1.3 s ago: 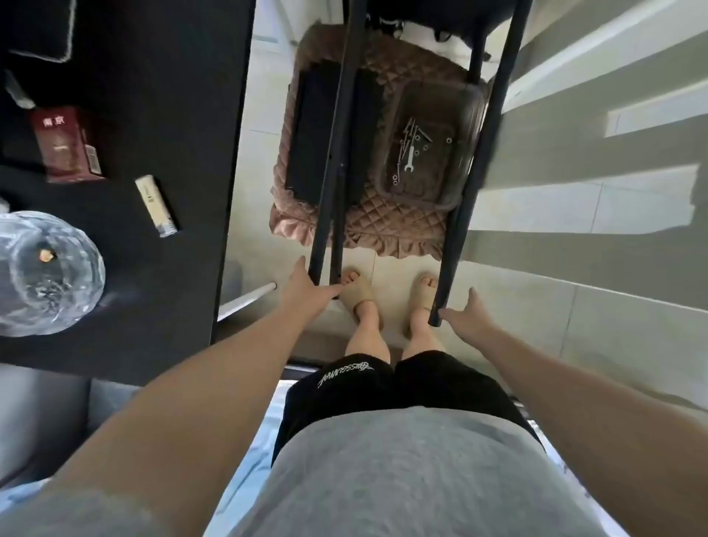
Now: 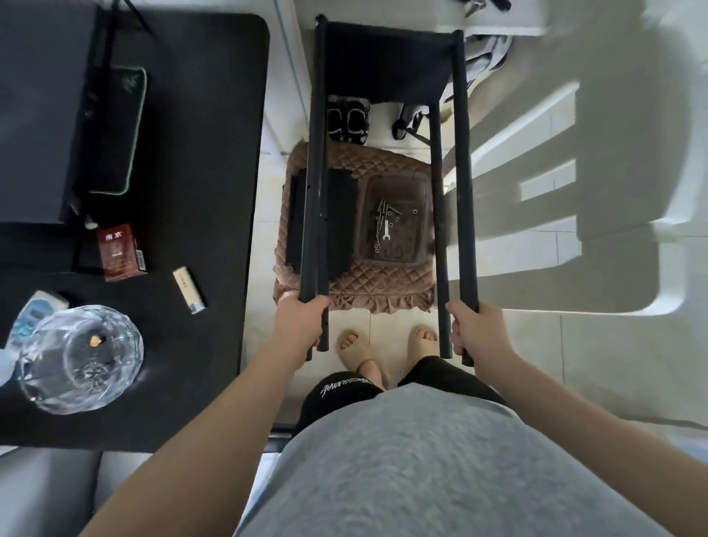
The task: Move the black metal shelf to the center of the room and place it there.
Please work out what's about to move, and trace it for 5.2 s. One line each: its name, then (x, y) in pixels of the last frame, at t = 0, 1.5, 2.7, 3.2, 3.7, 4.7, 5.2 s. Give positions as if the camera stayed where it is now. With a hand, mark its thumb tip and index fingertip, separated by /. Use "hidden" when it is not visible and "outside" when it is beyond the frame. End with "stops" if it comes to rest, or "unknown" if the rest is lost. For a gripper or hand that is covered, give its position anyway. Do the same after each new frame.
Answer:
black metal shelf frame: (387, 72) hidden outside (703, 319) (698, 312) (681, 312) (681, 312)
left hand: (322, 299)/(319, 305) outside outside outside outside outside outside
right hand: (449, 307)/(454, 320) outside outside outside outside outside outside

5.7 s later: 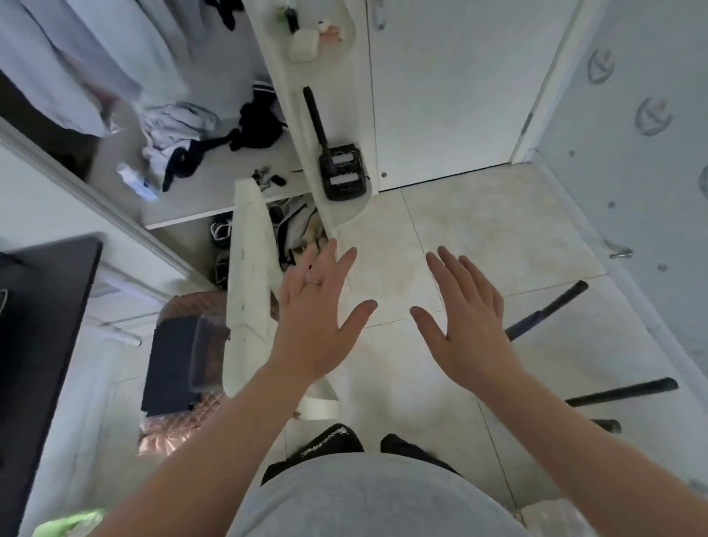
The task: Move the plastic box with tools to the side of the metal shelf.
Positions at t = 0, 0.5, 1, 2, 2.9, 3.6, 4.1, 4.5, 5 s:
translucent plastic box with tools: (208, 354) (208, 354) (208, 354) (191, 355) (56, 192) (462, 318) outside (510, 520) (463, 449)
left hand: (370, 298)/(353, 251) (132, 329)/(132, 296) (144, 375)/(145, 359) (163, 376)/(169, 383) (26, 256)/(25, 260) (377, 340)/(372, 341) (482, 470)/(484, 469) (493, 447)/(486, 440) (436, 411)/(445, 417)
right hand: (417, 306)/(430, 257) (146, 332)/(161, 279) (167, 365)/(189, 337) (214, 369)/(229, 367) (106, 246)/(105, 230) (512, 414)/(523, 395) outside outside (478, 487)/(475, 484)

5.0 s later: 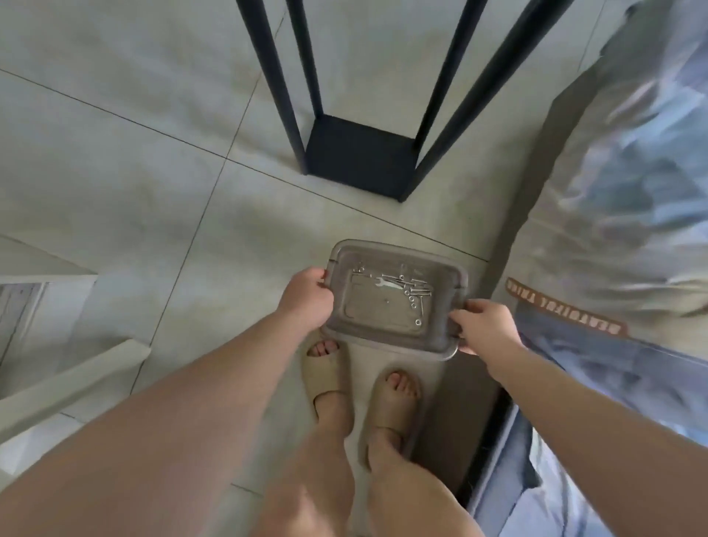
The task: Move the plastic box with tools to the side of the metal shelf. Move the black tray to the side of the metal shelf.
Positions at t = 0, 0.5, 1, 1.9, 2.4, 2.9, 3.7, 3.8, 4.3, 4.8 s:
translucent plastic box with tools: (395, 299) (398, 252) (392, 257) stops
left hand: (321, 297)/(338, 289) (360, 258)/(361, 247) (357, 279)/(343, 263) unknown
right hand: (453, 318)/(447, 319) (437, 263)/(438, 259) (437, 280)/(446, 254) unknown

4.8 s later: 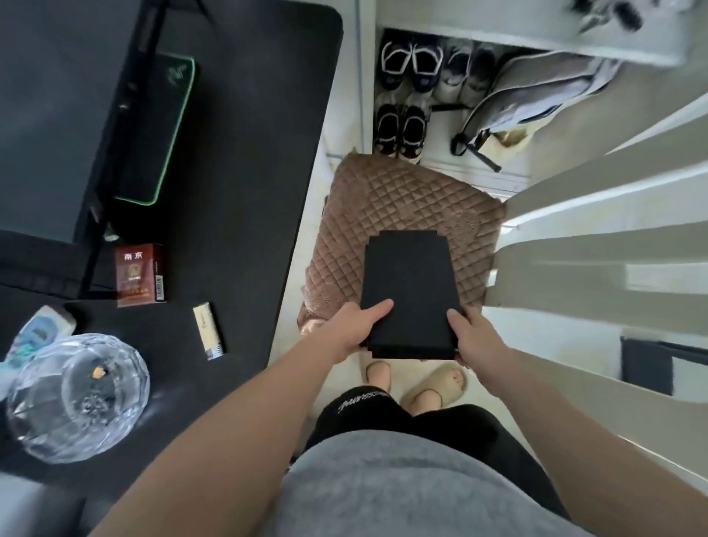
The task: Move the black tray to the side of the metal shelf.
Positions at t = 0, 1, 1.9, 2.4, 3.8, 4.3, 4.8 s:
black tray with notched corners: (409, 293) hidden outside outside (588, 338) (614, 350) (614, 350)

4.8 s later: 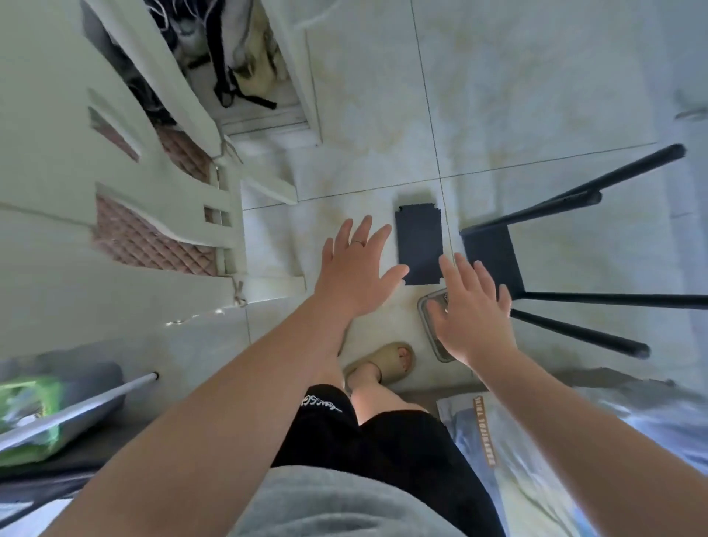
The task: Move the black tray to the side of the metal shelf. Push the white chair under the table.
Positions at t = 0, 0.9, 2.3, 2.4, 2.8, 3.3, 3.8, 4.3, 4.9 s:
white chair with quilted brown cushion: (138, 210) (138, 210) (152, 192) (156, 195) (159, 198) (131, 212) (41, 222) (2, 203) outside
right hand: (435, 295)/(448, 251) outside (111, 130)/(132, 139) (119, 139)/(142, 143) (139, 139)/(153, 145) (112, 155)/(116, 156) outside/(2, 166) outside outside

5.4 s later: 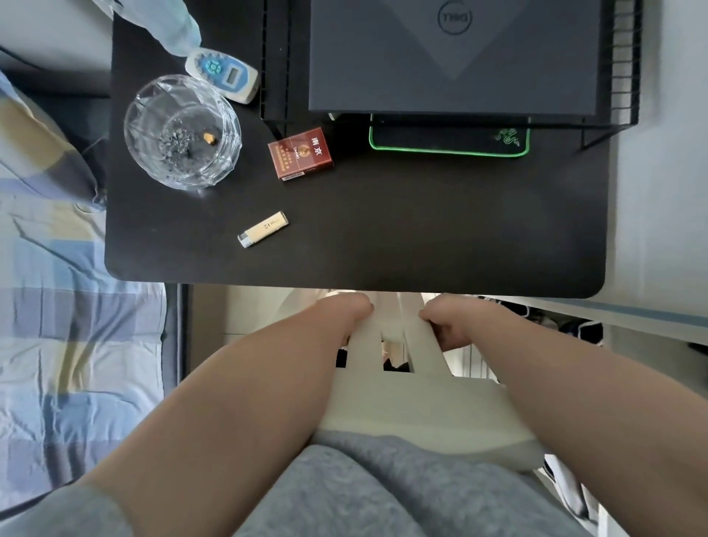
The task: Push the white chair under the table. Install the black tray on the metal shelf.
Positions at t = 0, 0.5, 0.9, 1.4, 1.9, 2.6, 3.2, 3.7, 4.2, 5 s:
white chair with quilted brown cushion: (393, 343) (383, 319) (383, 319) (383, 319) (383, 319) (383, 319) (383, 319) hidden hidden hidden
left hand: (372, 311)/(368, 320) (376, 326)/(338, 334) (359, 278)/(351, 268) (270, 229)/(261, 161) (225, 294)/(254, 197) outside (436, 531)/outside outside outside outside
right hand: (430, 322)/(419, 327) (428, 320)/(433, 321) (430, 276)/(420, 245) (341, 235)/(373, 149) (284, 334)/(358, 279) outside outside outside outside outside

